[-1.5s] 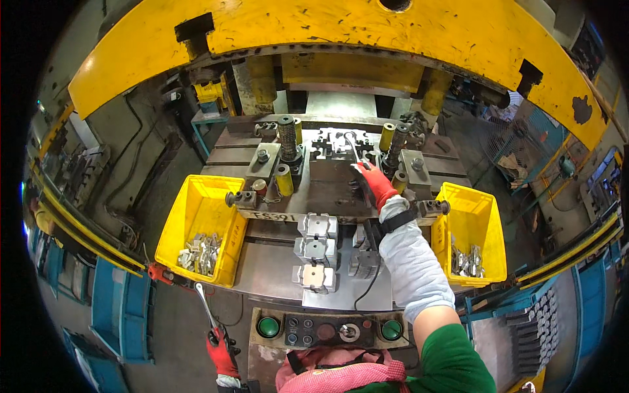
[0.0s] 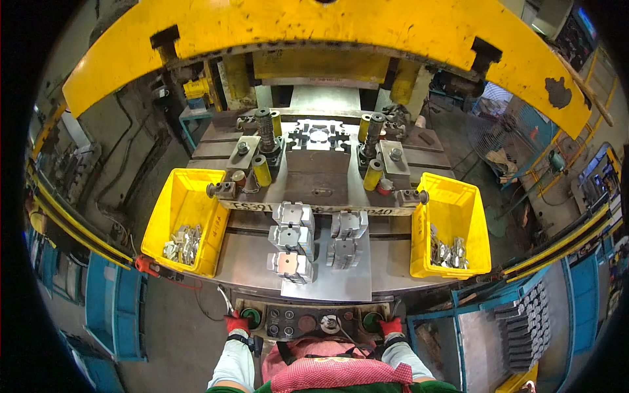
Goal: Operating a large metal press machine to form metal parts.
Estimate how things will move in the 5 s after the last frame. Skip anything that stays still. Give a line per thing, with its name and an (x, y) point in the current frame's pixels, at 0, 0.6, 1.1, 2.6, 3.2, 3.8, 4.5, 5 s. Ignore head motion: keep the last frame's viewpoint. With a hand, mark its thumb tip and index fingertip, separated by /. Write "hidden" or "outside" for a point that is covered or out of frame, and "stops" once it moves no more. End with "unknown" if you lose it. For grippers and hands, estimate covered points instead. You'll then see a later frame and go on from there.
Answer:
metal magnetic pickup tool: (228, 303) (228, 301) (179, 263) (188, 258) (190, 282) (206, 311) (226, 309) (226, 308)
metal magnetic pickup tool: (395, 309) (391, 309) (477, 265) (375, 250) (331, 144) (470, 260) (395, 309) (396, 308)
stamped sheet metal blank: (345, 252) (345, 252) (345, 252) (355, 222) (320, 134) stops
left hand: (249, 318)/(226, 314) (248, 314)/(231, 313) (195, 285)/(195, 279) (195, 282)/(202, 280) (203, 304)/(203, 306) (223, 320)/(223, 321) (250, 320)/(230, 320) (248, 318)/(232, 317)
right hand: (378, 321)/(396, 318) (376, 319)/(392, 316) (462, 276)/(467, 272) (379, 275)/(377, 260) (325, 156)/(331, 158) (452, 276)/(457, 271) (377, 322)/(395, 316) (377, 321)/(396, 315)

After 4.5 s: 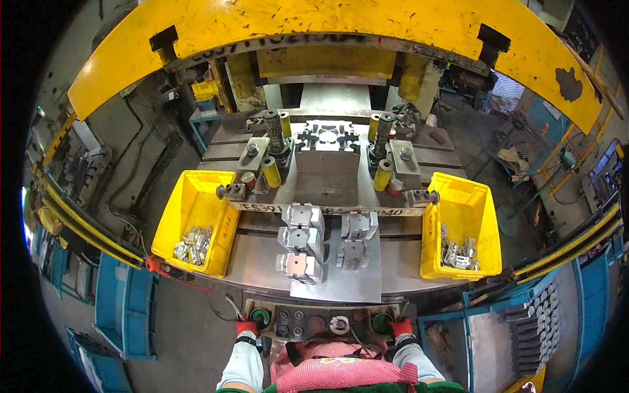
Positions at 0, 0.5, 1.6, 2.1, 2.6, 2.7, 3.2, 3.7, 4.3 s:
metal magnetic pickup tool: (236, 309) (237, 308) (302, 147) (240, 164) (196, 255) (185, 257) (190, 277) (194, 297) (204, 301)
metal magnetic pickup tool: (405, 310) (406, 310) (348, 150) (419, 176) (446, 270) (411, 269) (379, 207) (337, 148) (341, 148)
stamped sheet metal blank: (354, 253) (354, 253) (354, 253) (354, 253) (354, 253) (354, 253) (362, 177) (326, 136) (327, 135)
left hand: (259, 320)/(240, 319) (258, 318)/(242, 317) (300, 164)/(299, 167) (243, 201)/(238, 190) (203, 277)/(201, 275) (202, 280)/(200, 274) (208, 298)/(205, 291) (210, 315)/(209, 313) (221, 314)/(219, 314)
right hand: (387, 323)/(405, 318) (387, 322)/(406, 316) (350, 177)/(357, 160) (413, 206)/(425, 188) (433, 295)/(447, 280) (409, 301)/(419, 280) (386, 238)/(387, 221) (334, 167)/(344, 161) (339, 165)/(347, 155)

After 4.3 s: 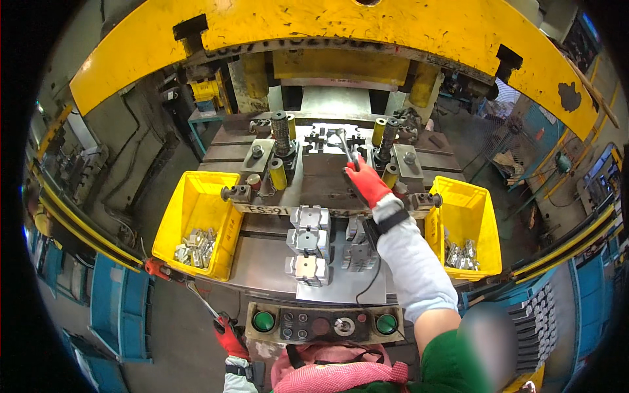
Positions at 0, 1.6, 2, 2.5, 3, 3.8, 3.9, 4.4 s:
metal magnetic pickup tool: (206, 305) (237, 311) (236, 310) (193, 296) (324, 148) (197, 252) (192, 258) (200, 283)
metal magnetic pickup tool: (348, 151) (407, 313) (407, 313) (478, 291) (350, 146) (375, 273) (386, 265) (344, 154)
stamped sheet metal blank: (358, 254) (358, 254) (358, 254) (358, 254) (358, 254) (359, 255) (368, 239) (331, 140)
left hand: (225, 318)/(222, 317) (261, 320)/(239, 319) (261, 319)/(241, 316) (217, 312)/(207, 308) (327, 159)/(322, 162) (206, 276)/(203, 275) (204, 283)/(202, 281) (211, 304)/(211, 302)
right hand: (346, 168)/(354, 158) (388, 325)/(404, 324) (388, 324)/(404, 322) (454, 298)/(463, 297) (347, 160)/(353, 151) (387, 298)/(391, 281) (393, 293)/(393, 277) (342, 166)/(344, 165)

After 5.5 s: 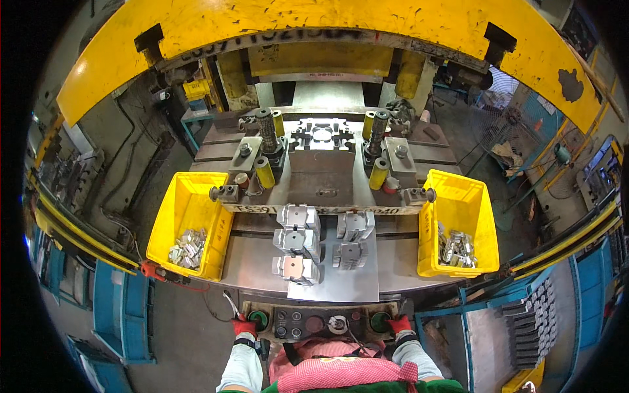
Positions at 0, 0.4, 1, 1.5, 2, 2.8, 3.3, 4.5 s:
metal magnetic pickup tool: (234, 306) (234, 305) (235, 309) (256, 161) (245, 176) (186, 268) (189, 288) (234, 314)
metal magnetic pickup tool: (402, 308) (402, 308) (409, 309) (364, 154) (423, 179) (380, 246) (334, 148) (467, 295)
stamped sheet metal blank: (350, 253) (350, 253) (350, 253) (350, 253) (350, 253) (355, 217) (322, 134) (322, 135)
left hand: (251, 319)/(235, 318) (251, 319)/(236, 317) (247, 318)/(245, 322) (255, 182)/(255, 176) (248, 199)/(246, 190) (195, 292)/(195, 288) (201, 308)/(200, 307) (243, 323)/(243, 329)
right hand: (385, 321)/(401, 318) (384, 320)/(401, 317) (398, 317)/(407, 314) (369, 187)/(374, 170) (416, 213)/(431, 194) (392, 273)/(387, 258) (331, 164)/(336, 163) (449, 302)/(460, 304)

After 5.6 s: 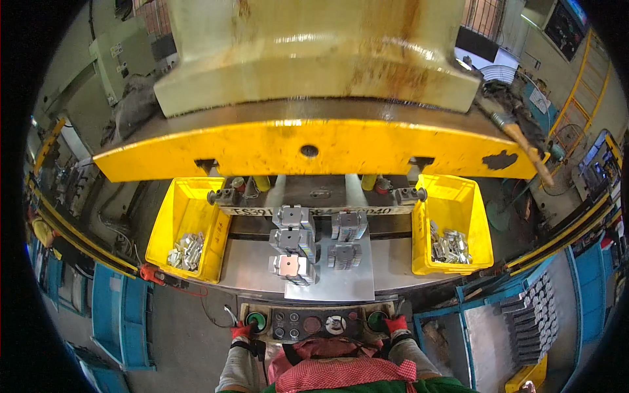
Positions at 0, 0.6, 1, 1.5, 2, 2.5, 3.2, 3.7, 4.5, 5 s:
metal magnetic pickup tool: (233, 315) (204, 326) (253, 167) (300, 148) (196, 209) (193, 261) (185, 286) (196, 315) (234, 313) (233, 311)
metal magnetic pickup tool: (399, 309) (459, 310) (438, 287) (341, 149) (460, 213) (360, 268) (324, 149) (443, 205) (400, 307) (400, 307)
stamped sheet metal blank: (345, 255) (345, 255) (345, 255) (345, 255) (345, 255) (344, 255) (315, 137) stops
left hand: (256, 324)/(237, 323) (215, 328)/(218, 331) (254, 203)/(245, 191) (302, 157)/(293, 170) (204, 246)/(199, 234) (199, 281)/(200, 282) (198, 306)/(199, 307) (215, 325)/(216, 326) (254, 324)/(233, 322) (254, 323)/(238, 321)
right hand: (382, 319)/(399, 317) (443, 314)/(443, 313) (452, 278)/(450, 277) (343, 175)/(348, 161) (448, 242)/(458, 230) (368, 287)/(367, 282) (322, 160)/(326, 160) (423, 237)/(435, 224) (382, 319)/(400, 315) (383, 319)/(400, 314)

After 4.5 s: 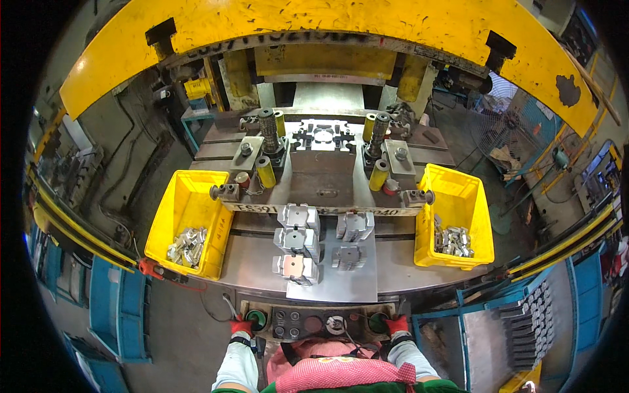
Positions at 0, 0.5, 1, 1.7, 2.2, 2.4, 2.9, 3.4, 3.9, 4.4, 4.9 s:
metal magnetic pickup tool: (233, 309) (232, 307) (215, 319) (309, 143) (181, 247) (194, 258) (191, 266) (195, 278) (191, 293) (204, 306) (233, 309)
metal magnetic pickup tool: (401, 309) (401, 308) (433, 315) (344, 136) (459, 254) (393, 247) (340, 149) (336, 139) (333, 145) (429, 186) (402, 309)
stamped sheet metal blank: (349, 256) (349, 256) (349, 256) (349, 256) (349, 256) (349, 256) (329, 131) (327, 126) (323, 136) stops
left hand: (253, 321)/(232, 317) (253, 320)/(237, 317) (222, 325)/(227, 327) (307, 152)/(303, 163) (188, 264)/(188, 266) (198, 278)/(197, 278) (200, 291)/(199, 289) (206, 301)/(205, 300) (205, 313)/(203, 312) (221, 319)/(220, 320) (252, 320)/(239, 321)
right hand: (382, 320)/(400, 316) (383, 319)/(400, 315) (420, 318)/(423, 317) (345, 161)/(354, 148) (449, 271)/(457, 261) (397, 278)/(404, 260) (340, 171)/(343, 163) (334, 157)/(340, 151) (328, 159)/(333, 159) (418, 220)/(419, 211) (388, 319)/(404, 315)

